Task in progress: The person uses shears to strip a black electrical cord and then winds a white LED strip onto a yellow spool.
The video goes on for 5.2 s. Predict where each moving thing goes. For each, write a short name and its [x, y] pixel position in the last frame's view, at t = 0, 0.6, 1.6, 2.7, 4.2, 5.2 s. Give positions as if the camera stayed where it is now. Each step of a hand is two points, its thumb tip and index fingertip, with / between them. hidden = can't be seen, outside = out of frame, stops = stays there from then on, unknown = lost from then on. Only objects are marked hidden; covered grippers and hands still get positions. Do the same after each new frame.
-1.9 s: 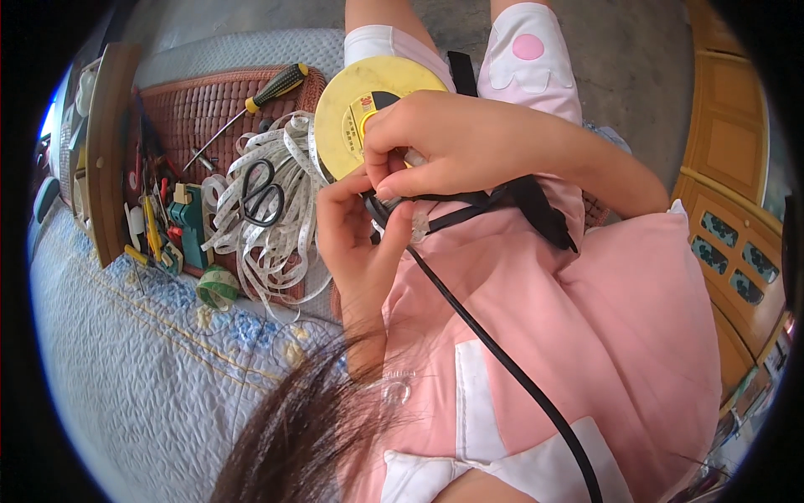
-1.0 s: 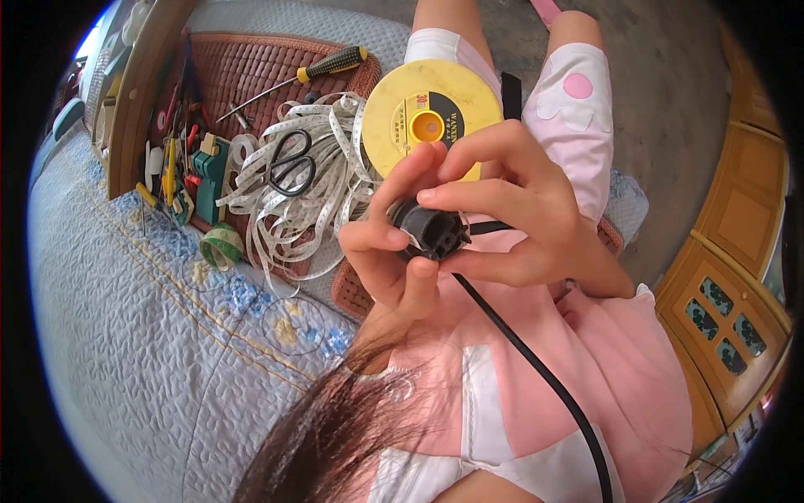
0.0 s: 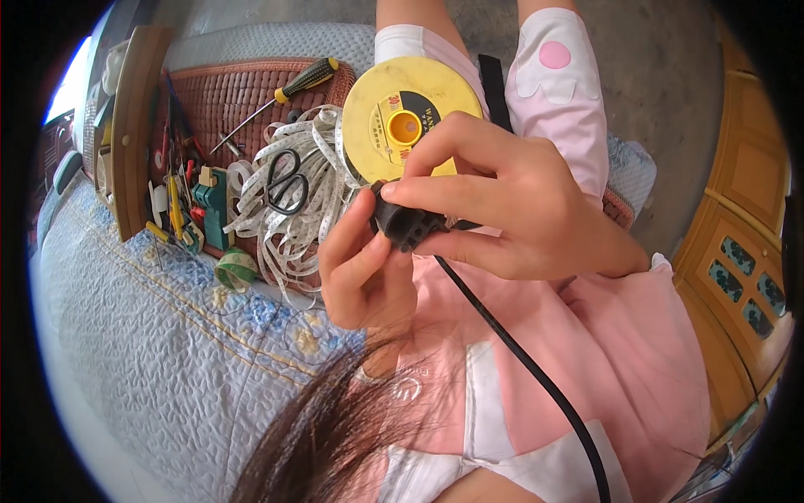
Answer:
black plastic crank hub: [407, 219] [416, 205] [435, 210] [449, 238] [357, 271] [380, 214]
white measuring tape strip: [383, 234] [403, 224] [420, 225] [438, 245] [369, 264] [376, 211]
left hand: [396, 252]/[374, 229] [412, 223]/[390, 225] [418, 226]/[396, 208] [426, 248]/[398, 224] [354, 283]/[337, 239] [386, 236]/[366, 196]
right hand: [434, 238]/[401, 189] [441, 220]/[416, 166] [447, 234]/[438, 172] [466, 255]/[435, 201] [388, 255]/[380, 236] [468, 189]/[454, 157]

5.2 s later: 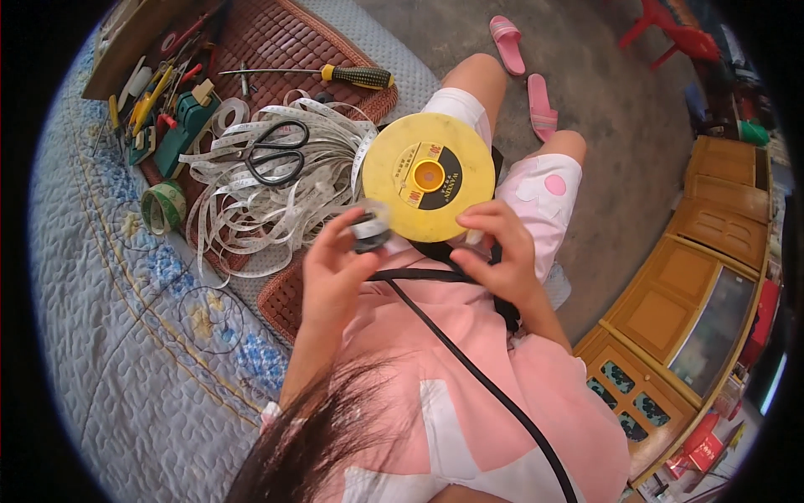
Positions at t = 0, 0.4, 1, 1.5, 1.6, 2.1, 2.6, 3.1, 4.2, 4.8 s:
black plastic crank hub: [368, 231] [433, 220] [432, 215] [400, 238] [399, 243] [410, 189] [405, 188] [405, 189] [395, 193] [411, 179]
white measuring tape strip: [369, 226] [431, 212] [432, 216] [409, 239] [406, 242] [444, 226] [433, 235] [422, 244] [400, 187] [430, 233]
left hand: [369, 253]/[359, 209] [438, 239]/[426, 208] [418, 232]/[415, 186] [384, 252]/[376, 215] [388, 253]/[376, 214] [401, 192]/[401, 177] [395, 185]/[392, 181] [393, 187]/[388, 179] [377, 208]/[377, 183] [387, 194]/[375, 140]
right hand: [456, 247]/[463, 218] [444, 235]/[448, 211] [449, 240]/[450, 206] [425, 245]/[433, 194] [419, 253]/[430, 205] [423, 214]/[440, 196] [419, 210]/[433, 199] [419, 211]/[432, 203] [413, 214]/[423, 188] [422, 197]/[432, 190]

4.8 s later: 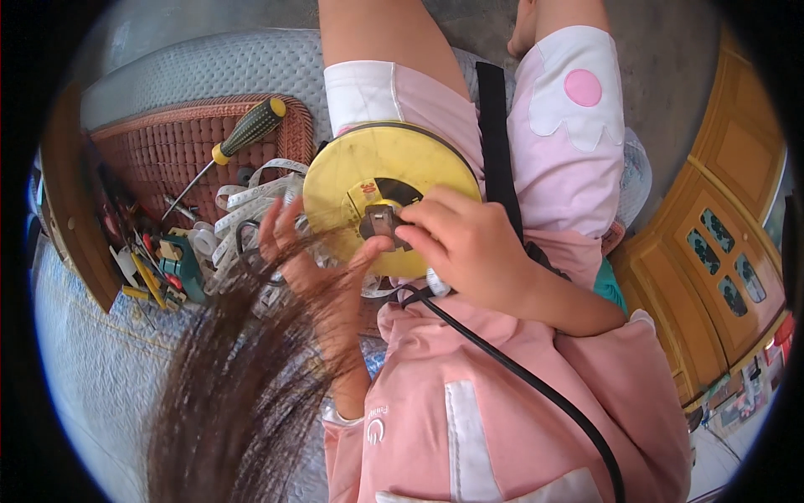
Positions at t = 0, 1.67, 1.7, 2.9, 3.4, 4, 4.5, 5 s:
yellow round tape reel case: [389, 195] [376, 238] [373, 234] [386, 196] [379, 263] [433, 286] [416, 211] [410, 226]
black plastic crank hub: [383, 224] [410, 274] [408, 270] [380, 219] [410, 279] [401, 323] [437, 324] [431, 268]
white measuring tape strip: [436, 282] [435, 272] [434, 268] [427, 240] [425, 267] [412, 316] [443, 319] [432, 256]
left hand: [377, 231]/[319, 201] [414, 264]/[387, 297] [412, 262]/[383, 293] [383, 225]/[366, 208] [406, 281]/[388, 292] [395, 328]/[380, 338] [433, 327]/[421, 338] [428, 270]/[415, 265]
right hand: [409, 234]/[414, 219] [448, 250]/[446, 200] [443, 248]/[439, 195] [375, 170]/[388, 133] [439, 281]/[444, 226] [498, 329]/[546, 302] [446, 191]/[447, 143] [452, 268]/[441, 243]

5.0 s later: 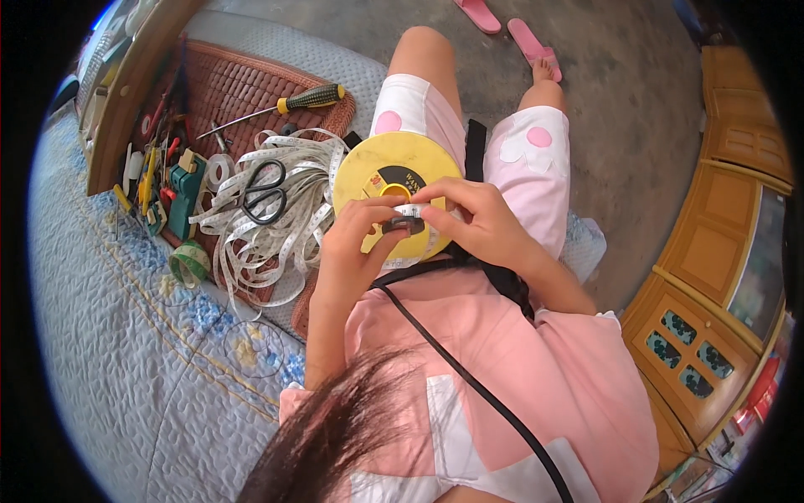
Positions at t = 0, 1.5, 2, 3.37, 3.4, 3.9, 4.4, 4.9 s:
black plastic crank hub: [406, 221] [377, 222] [383, 218] [380, 222] [380, 222] [384, 220] [373, 224] [375, 225]
white measuring tape strip: [410, 210] [389, 212] [394, 207] [391, 217] [391, 217] [394, 215] [381, 219] [381, 218]
left hand: [400, 234]/[393, 217] [368, 226]/[364, 212] [376, 232]/[359, 208] [367, 241]/[354, 218] [366, 241]/[354, 218] [373, 240]/[358, 220] [364, 244]/[346, 224] [373, 246]/[357, 227]
right hand: [425, 214]/[420, 198] [397, 242]/[407, 227] [402, 232]/[413, 230] [401, 238]/[412, 230] [400, 238]/[411, 230] [403, 227]/[413, 229] [392, 243]/[405, 234] [398, 232]/[401, 209]

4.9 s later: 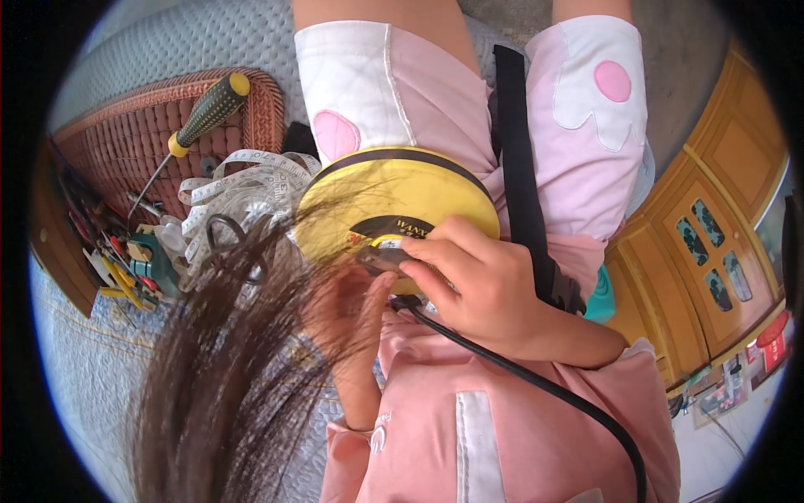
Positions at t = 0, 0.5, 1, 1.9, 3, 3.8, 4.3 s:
yellow round tape reel case: [396, 216] [393, 215] [392, 205] [391, 231] [450, 294] [458, 265] [446, 273]
black plastic crank hub: [386, 259] [381, 253] [388, 237] [402, 263] [494, 328] [575, 285] [539, 327]
white measuring tape strip: [389, 244] [387, 238] [432, 292] [443, 297] [500, 329] [577, 281] [542, 324]
left hand: [390, 274]/[362, 259] [392, 270]/[347, 239] [394, 251]/[309, 201] [385, 259]/[302, 214] [430, 354]/[347, 315] [443, 319]/[454, 269] [500, 295]/[491, 216]
right hand: [418, 267]/[415, 243] [415, 265]/[413, 244] [412, 235]/[430, 230] [445, 267]/[446, 247] [523, 323]/[529, 332] [595, 290]/[588, 267] [565, 324]/[553, 304]

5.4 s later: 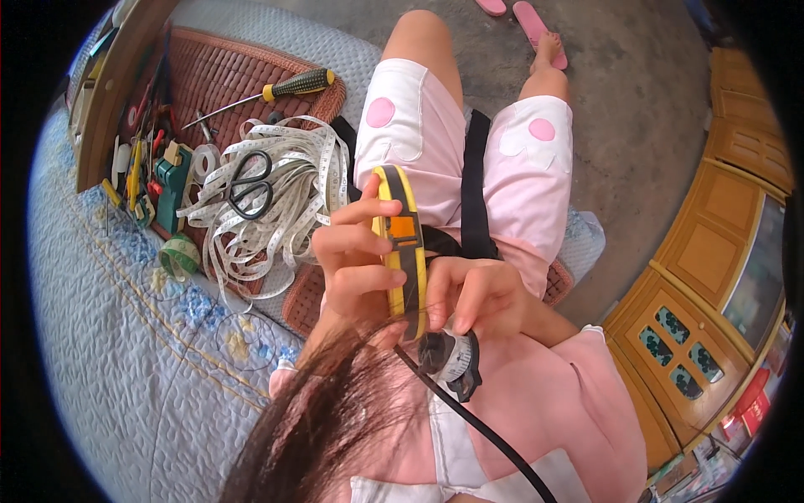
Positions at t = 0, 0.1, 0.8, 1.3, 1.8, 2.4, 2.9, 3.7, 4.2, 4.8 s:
yellow round tape reel case: [402, 251] [412, 251] [397, 242] [391, 241] [417, 249] [363, 227] [361, 233] [340, 227] [349, 224] [350, 227]
black plastic crank hub: [450, 360] [456, 359] [417, 351] [421, 350] [458, 311] [414, 252] [391, 256] [365, 248] stops
white measuring tape strip: [459, 358] [462, 357] [422, 350] [425, 349] [460, 308] [408, 247] [388, 248] [409, 271] stops
left hand: [420, 321]/[403, 281] [421, 321]/[414, 276] [378, 327]/[406, 167] [379, 327]/[396, 183] [428, 291]/[422, 180] [321, 230]/[318, 170] [373, 292]/[325, 213] [357, 261]/[280, 211] [362, 255]/[286, 204] [365, 254]/[288, 214]
right hand: [471, 340]/[462, 334] [474, 336]/[465, 330] [442, 333]/[435, 322] [445, 338]/[437, 325] [481, 301]/[466, 287] [438, 243]/[433, 231] [413, 246]/[407, 232] [385, 237]/[378, 224] [387, 249]/[382, 232] [389, 240]/[389, 227]

